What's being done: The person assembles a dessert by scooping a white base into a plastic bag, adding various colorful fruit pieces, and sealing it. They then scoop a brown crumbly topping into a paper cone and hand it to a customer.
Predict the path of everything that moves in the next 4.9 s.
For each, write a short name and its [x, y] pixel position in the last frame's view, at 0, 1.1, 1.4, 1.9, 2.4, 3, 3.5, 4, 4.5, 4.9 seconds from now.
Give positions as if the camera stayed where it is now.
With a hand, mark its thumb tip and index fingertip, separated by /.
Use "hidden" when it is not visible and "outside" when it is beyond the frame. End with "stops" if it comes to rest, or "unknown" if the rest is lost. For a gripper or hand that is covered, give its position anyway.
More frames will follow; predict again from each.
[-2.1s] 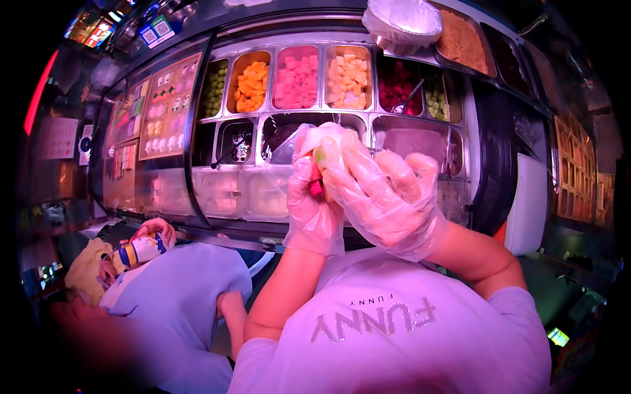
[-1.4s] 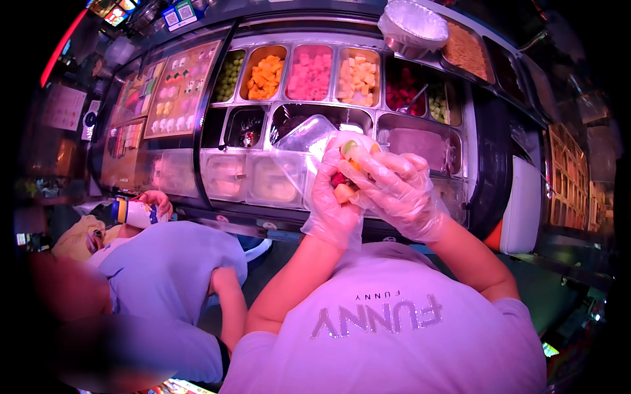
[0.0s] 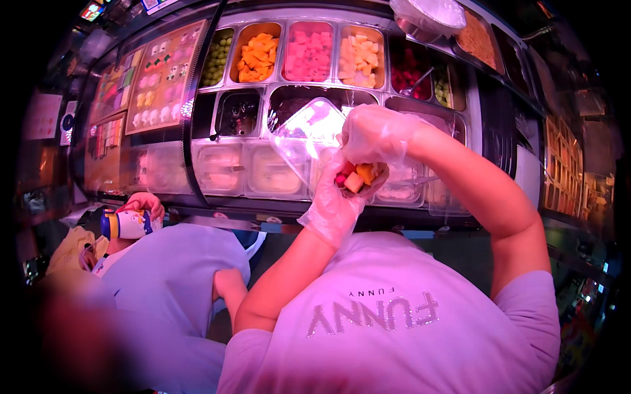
white fruit-filled mochi: [355, 173] [343, 121] [335, 128] [333, 146] [325, 151] [368, 140] [353, 153] [350, 172] [345, 179] [340, 176]
left hand: [339, 154]/[357, 146] [308, 142]/[330, 118] [290, 144]/[319, 121] [300, 147]/[317, 128] [297, 140]/[311, 123] [350, 126]/[364, 121] [325, 136]/[353, 135] [325, 144]/[351, 144] [316, 148]/[344, 154] [326, 144]/[351, 152]
right hand: [353, 158]/[359, 146] [339, 163]/[329, 144] [340, 192]/[322, 160] [376, 121]/[353, 119] [338, 140]/[337, 107] [384, 148]/[384, 154] [389, 159]/[391, 158] [354, 151]/[358, 132] [359, 138]/[346, 130] [337, 208]/[335, 155]

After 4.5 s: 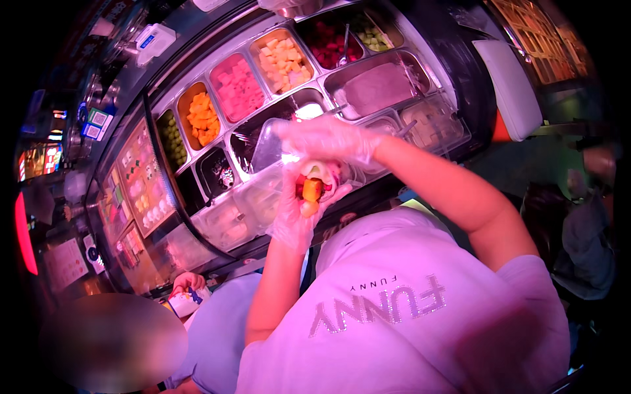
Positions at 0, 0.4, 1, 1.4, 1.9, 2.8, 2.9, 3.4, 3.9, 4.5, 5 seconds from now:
white fruit-filled mochi: [317, 182] [313, 181] [317, 175] [296, 196] [288, 209] [278, 171] [277, 168] [263, 180] [270, 189] [285, 183] [294, 159]
left hand: [279, 170]/[309, 159] [288, 160]/[316, 152] [324, 183]/[308, 154] [315, 191]/[292, 170] [264, 215]/[267, 187] [262, 180]/[264, 154] [278, 176]/[267, 155] [275, 183]/[251, 168] [247, 201]/[261, 161] [247, 178]/[273, 160] [299, 116]/[286, 128]
right hand: [297, 146]/[291, 142] [322, 212]/[294, 168] [333, 195]/[299, 172] [325, 220]/[272, 201] [300, 224]/[260, 223] [299, 176]/[310, 164] [301, 174]/[311, 164] [292, 180]/[298, 173] [251, 171]/[254, 158] [254, 134]/[259, 126] [292, 106]/[266, 131]

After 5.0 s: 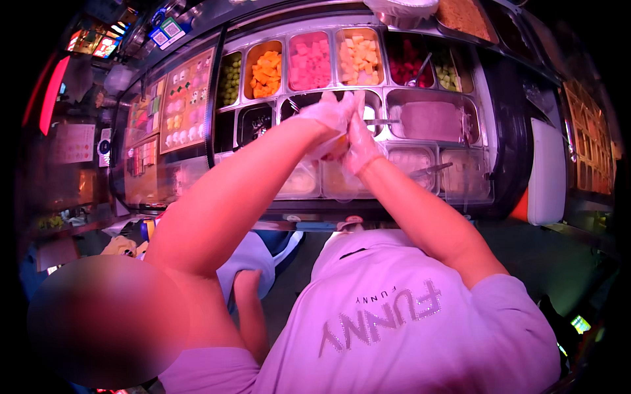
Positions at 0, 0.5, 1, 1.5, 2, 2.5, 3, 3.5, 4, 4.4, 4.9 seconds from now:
white fruit-filled mochi: [335, 144] [344, 103] [359, 110] [361, 83] [332, 126] [317, 148] [308, 149] [325, 162] [328, 172] [329, 157] [326, 126]
left hand: [358, 109]/[340, 115] [373, 76]/[352, 80] [378, 102]/[375, 97] [323, 16]/outside [278, 126]/[320, 95] [279, 146]/[307, 125] [294, 153]/[309, 120] [295, 168]/[313, 138] [302, 168]/[309, 145] [304, 166]/[320, 139] [327, 143]/[315, 113]
right hand: [355, 98]/[323, 108] [361, 66]/[336, 72] [384, 71]/[357, 67] [395, 45]/[361, 47] [356, 96]/[338, 81] [331, 128]/[328, 99] [293, 164]/[289, 107] [308, 123]/[321, 132] [310, 152]/[322, 151] [327, 124]/[330, 124] [353, 90]/[343, 83]

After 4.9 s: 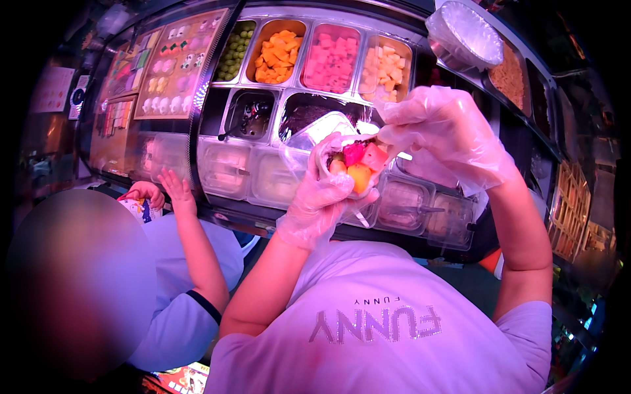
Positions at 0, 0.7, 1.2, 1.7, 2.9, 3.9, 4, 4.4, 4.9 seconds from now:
white fruit-filled mochi: [355, 165] [356, 148] [361, 160] [376, 237] [390, 169] [407, 109] [411, 96] [334, 139] [347, 149]
left hand: [350, 184]/[337, 135] [359, 159]/[351, 113] [371, 193]/[357, 127] [371, 276]/[390, 195] [382, 143]/[397, 146] [345, 86]/[409, 95] [333, 75]/[405, 83] [284, 119]/[333, 110] [320, 121]/[340, 105]
right hand: [403, 140]/[396, 127] [402, 159]/[382, 137] [364, 247]/[355, 226] [371, 209]/[357, 196] [378, 127]/[374, 131] [446, 70]/[439, 51] [454, 59]/[447, 37] [397, 104]/[385, 75] [369, 126]/[364, 111]

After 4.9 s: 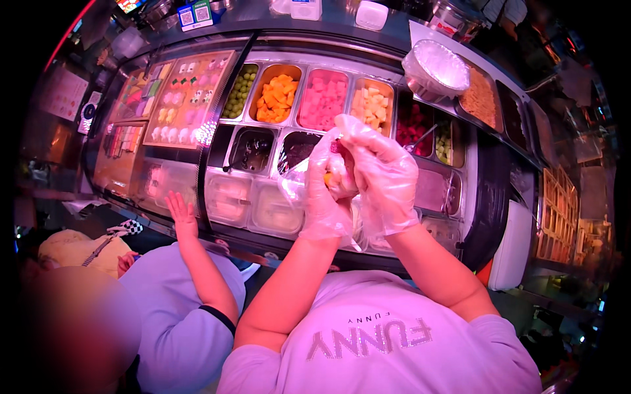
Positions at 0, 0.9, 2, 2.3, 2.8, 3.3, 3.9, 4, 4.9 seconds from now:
white fruit-filled mochi: [339, 169] [339, 178] [400, 248] [402, 253] [391, 236] [429, 221] [370, 208] [373, 209] [416, 223]
left hand: [318, 147]/[333, 136] [300, 163]/[333, 146] [370, 219]/[416, 205] [350, 233]/[393, 212] [357, 226]/[387, 198] [447, 236]/[425, 191] [341, 186]/[368, 176] [355, 189]/[374, 180] [417, 201]/[419, 191]
right hand: [356, 148]/[351, 136] [353, 263]/[337, 240] [428, 241]/[426, 238] [447, 244]/[443, 241] [423, 277]/[426, 259] [450, 216]/[420, 189] [429, 194]/[423, 169] [420, 190]/[414, 174] [426, 202]/[420, 194]

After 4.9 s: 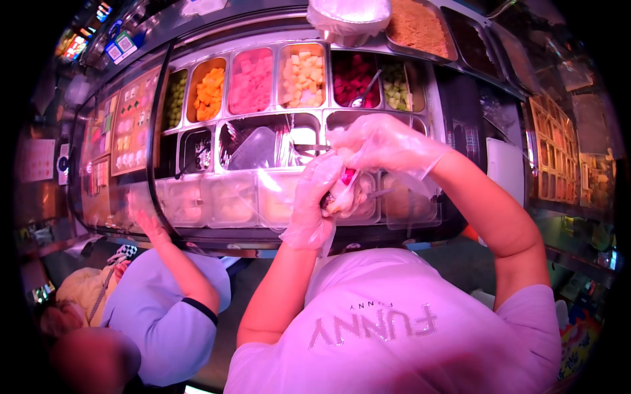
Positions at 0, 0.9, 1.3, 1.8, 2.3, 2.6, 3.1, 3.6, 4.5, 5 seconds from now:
white fruit-filled mochi: [343, 191] [384, 159] [375, 137] [377, 149] [383, 126] [362, 141] [393, 147] [352, 170] [378, 201] [378, 177]
left hand: [333, 167]/[343, 153] [368, 133]/[391, 138] [315, 108]/[344, 94] [357, 123]/[368, 112] [345, 113]/[365, 97] [324, 118]/[352, 114] [357, 153]/[359, 115] [304, 163]/[344, 128] [338, 145]/[387, 150] [374, 160]/[389, 156]
right hand: [350, 164]/[343, 156] [396, 143]/[392, 139] [408, 126]/[399, 119] [415, 134]/[409, 126] [358, 147]/[356, 116] [382, 210]/[369, 167] [429, 103]/[382, 97] [389, 149]/[372, 134] [373, 185]/[367, 180] [361, 142]/[356, 137]

